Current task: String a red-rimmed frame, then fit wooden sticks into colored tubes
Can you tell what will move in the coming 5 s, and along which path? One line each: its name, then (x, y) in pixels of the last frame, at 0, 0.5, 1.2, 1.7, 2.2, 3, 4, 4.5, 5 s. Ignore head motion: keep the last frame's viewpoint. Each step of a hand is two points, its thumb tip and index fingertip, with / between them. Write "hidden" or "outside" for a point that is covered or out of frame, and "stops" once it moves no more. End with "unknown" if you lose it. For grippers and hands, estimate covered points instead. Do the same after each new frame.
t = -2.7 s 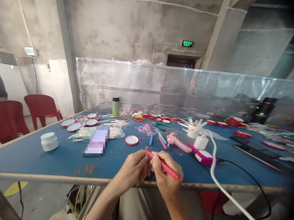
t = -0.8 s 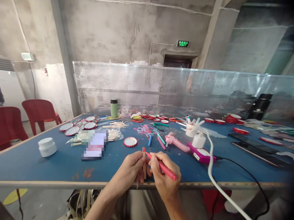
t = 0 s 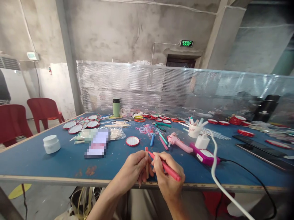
wooden stick with red tip: (147, 162) (147, 162) (145, 162) (145, 160) (145, 159) (146, 143) (146, 137) (147, 148) (138, 156)
coral red marker: (165, 167) (168, 167) (166, 166) (163, 171) (181, 161) (158, 149) (156, 147) stops
mint green marker: (164, 139) (164, 139) (164, 139) (164, 139) (164, 139) hidden hidden (173, 149) (167, 152)
left hand: (152, 154)/(150, 169) (152, 155)/(153, 168) (151, 156)/(152, 163) (150, 157)/(151, 162) (150, 157)/(150, 160) (151, 140)/(147, 144) (150, 135)/(148, 139) (155, 149)/(151, 152) (146, 153)/(142, 163)
right hand: (158, 156)/(154, 160) (161, 156)/(157, 158) (161, 152)/(158, 149) (161, 152)/(156, 149) (172, 151)/(170, 144) (160, 138)/(158, 142) unknown

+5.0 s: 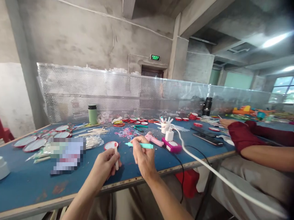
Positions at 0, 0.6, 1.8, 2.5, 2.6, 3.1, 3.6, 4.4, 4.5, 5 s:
mint green marker: (140, 145) (136, 156) (135, 157) (134, 157) (135, 157) (133, 161) (135, 161) (133, 160) stops
right hand: (134, 140)/(132, 145) (129, 149)/(128, 150) (128, 150)/(126, 149) (128, 151)/(127, 150) (128, 151)/(126, 151) (127, 153)/(125, 155) stops

